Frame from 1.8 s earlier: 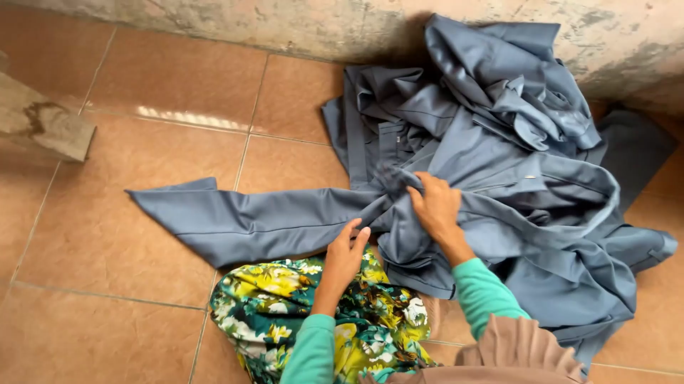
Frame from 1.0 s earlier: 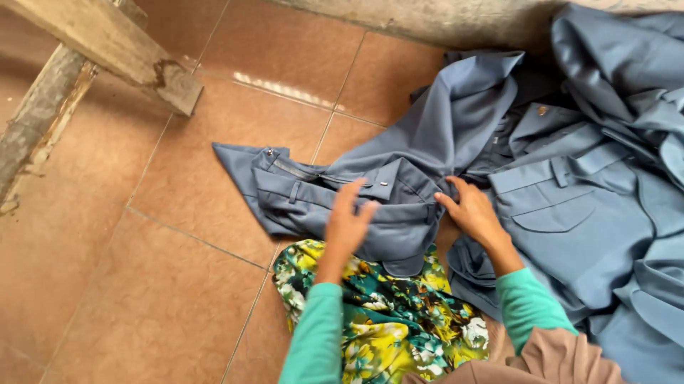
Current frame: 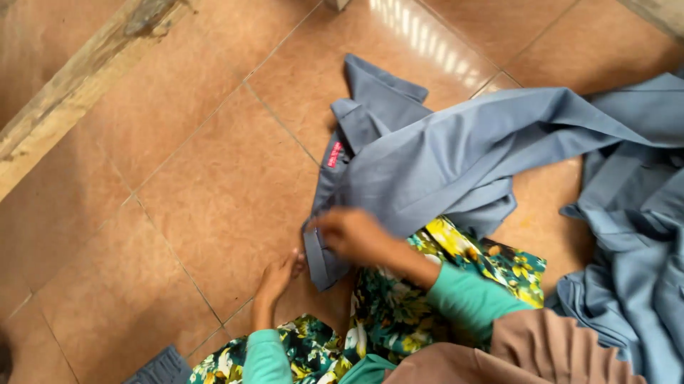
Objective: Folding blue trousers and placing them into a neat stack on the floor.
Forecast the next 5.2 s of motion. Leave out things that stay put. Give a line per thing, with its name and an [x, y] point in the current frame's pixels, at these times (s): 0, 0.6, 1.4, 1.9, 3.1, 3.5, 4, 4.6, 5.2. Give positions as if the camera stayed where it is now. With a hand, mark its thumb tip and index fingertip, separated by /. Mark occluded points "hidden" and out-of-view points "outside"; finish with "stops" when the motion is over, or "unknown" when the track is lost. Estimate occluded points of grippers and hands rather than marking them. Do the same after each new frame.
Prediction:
blue trousers: [438, 160] [391, 177] [334, 181] [343, 190] [288, 249] [257, 179] [273, 195] [266, 209] [275, 214]
left hand: [303, 250]/[305, 261] [283, 204]/[281, 191] [172, 251]/[145, 235] [241, 293]/[211, 245] [109, 368]/[102, 344] [107, 267]/[96, 258] [148, 314]/[152, 318] [249, 252]/[275, 257] [237, 259]/[237, 254]
right hand: [326, 236]/[308, 227] [355, 100]/[364, 102] [219, 190]/[219, 197] [233, 271]/[235, 267] [305, 225]/[303, 222] [324, 109]/[297, 108] [289, 232]/[277, 230] [275, 269]/[278, 262] [303, 153]/[303, 157]

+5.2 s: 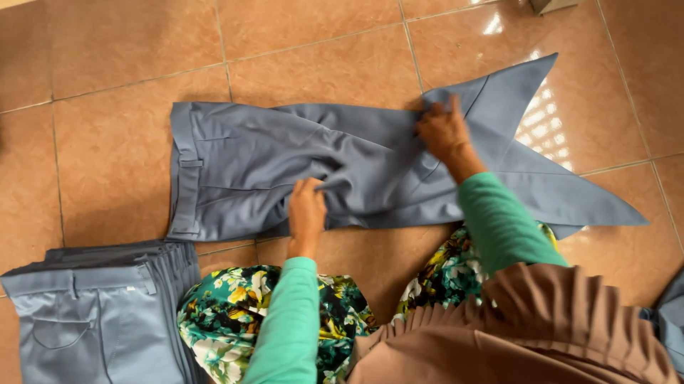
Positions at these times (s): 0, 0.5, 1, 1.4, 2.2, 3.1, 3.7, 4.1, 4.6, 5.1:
blue trousers: [374, 171] [376, 172] [381, 178] [408, 172] [399, 168] [389, 135] [320, 165] [324, 166] [335, 165] [341, 154]
left hand: [318, 193]/[322, 188] [267, 206]/[280, 197] [358, 238]/[371, 257] [321, 165]/[333, 171] [365, 200]/[352, 211] [333, 154]/[330, 167] [223, 205]/[221, 217] [254, 210]/[229, 207] [324, 125]/[326, 116] [312, 109]/[309, 109]
right hand: [429, 129]/[424, 132] [567, 191]/[544, 200] [560, 204]/[608, 193] [626, 144]/[639, 143] [602, 197]/[621, 199] outside [470, 168]/[474, 159] [483, 178]/[496, 151] [470, 163]/[490, 146] [489, 147]/[512, 117]

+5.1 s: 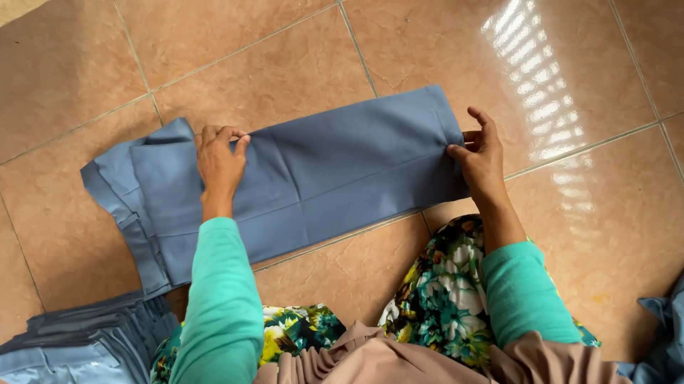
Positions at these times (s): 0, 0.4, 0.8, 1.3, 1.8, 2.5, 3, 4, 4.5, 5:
blue trousers: [283, 187] [285, 184] [289, 181] [380, 153] [308, 160] [299, 168] [320, 201] [304, 198] [265, 243] [295, 210]
left hand: [246, 139]/[242, 139] [266, 166]/[255, 148] [304, 209]/[290, 196] [472, 180]/[457, 156] [276, 189]/[296, 177] [304, 217]/[295, 199] [389, 243]/[394, 222] [261, 262]/[233, 259] [220, 324]/[215, 297] [302, 273]/[322, 289]
right hand: [449, 149]/[471, 109] [427, 166]/[456, 143] [415, 164]/[432, 142] [624, 105]/[641, 41] [347, 163]/[351, 114] [438, 153]/[450, 135] [365, 206]/[371, 174] [337, 287]/[333, 243] [343, 289]/[317, 263] [340, 269]/[356, 247]

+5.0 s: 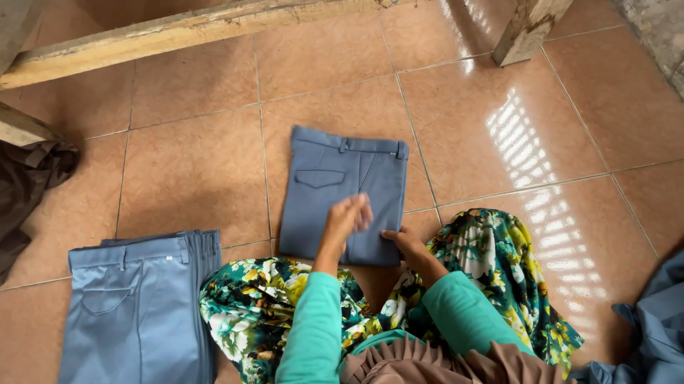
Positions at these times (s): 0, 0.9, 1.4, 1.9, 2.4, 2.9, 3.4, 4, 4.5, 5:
blue trousers: [344, 194] [356, 222] [160, 226] [152, 311] [139, 321] [136, 326] [136, 326] [136, 326] hidden hidden
left hand: [364, 195]/[373, 214] [331, 248]/[319, 241] [88, 293]/[81, 287] outside outside [163, 279]/[137, 268] [217, 223]/[198, 211] [325, 191]/[312, 179] [535, 229]/[552, 203] [638, 318]/[657, 297]
right hand: [377, 229]/[388, 226] [407, 178]/[411, 193] [185, 138]/[185, 121] [171, 251]/[179, 232] [173, 261]/[154, 231] [169, 263]/[150, 241] [246, 220]/[245, 194] [346, 193]/[349, 168] [550, 214]/[580, 201] outside

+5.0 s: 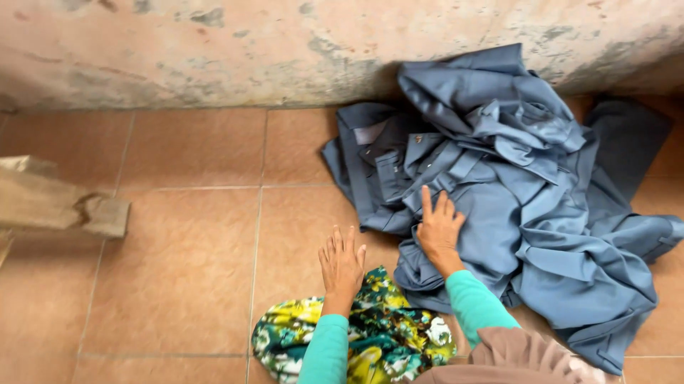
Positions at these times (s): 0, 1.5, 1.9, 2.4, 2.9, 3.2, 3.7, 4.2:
blue trousers: [588, 261] [588, 261] [588, 261] [588, 261] [462, 197] [372, 205] [318, 253] [299, 293]
blue trousers: [492, 107] [492, 107] [492, 107] [492, 107] [492, 107] [492, 107] [362, 108] [341, 165]
blue trousers: [481, 219] [421, 190] [347, 204] [296, 235] [199, 291] stops
left hand: [364, 249]/[352, 228] [320, 224]/[317, 216] [285, 280]/[278, 269] [292, 281]/[285, 265] [278, 282]/[270, 267] [329, 251]/[312, 238] [225, 277]/[212, 276] [320, 254]/[310, 246]
right hand: [423, 225]/[426, 187] [356, 168]/[359, 152] [290, 233]/[280, 216] [464, 252]/[501, 216] [436, 192]/[459, 160] [336, 195]/[365, 173] [327, 132]/[324, 122] [316, 183]/[315, 164]

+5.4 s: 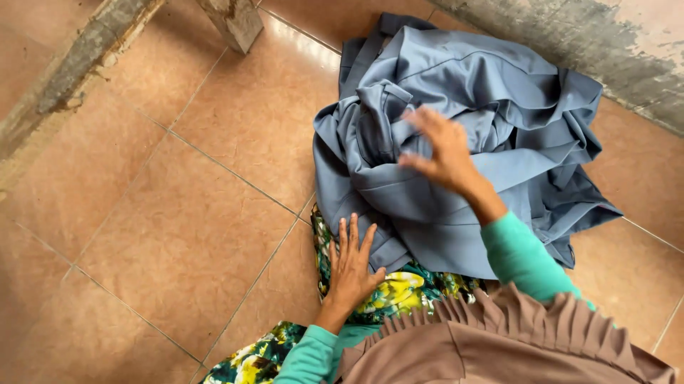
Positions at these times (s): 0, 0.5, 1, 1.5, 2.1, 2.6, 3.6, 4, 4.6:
blue trousers: [358, 219] [360, 200] [336, 197] [315, 155] [291, 194] [252, 204] [308, 190] [290, 205] [208, 169]
left hand: [384, 271]/[374, 225] [243, 231]/[235, 212] [301, 251]/[289, 245] [278, 236]/[279, 228] [208, 278]/[208, 290] [183, 291]/[182, 301] [208, 273]/[239, 263] [133, 287]/[156, 264] [52, 276]/[81, 253]
right hand: [397, 161]/[406, 117] [533, 129]/[515, 97] [419, 239]/[381, 215] [306, 136]/[295, 124] [240, 217]/[241, 181] [211, 208]/[222, 217] [324, 202]/[326, 206] [283, 230]/[297, 219] [261, 136]/[254, 128]

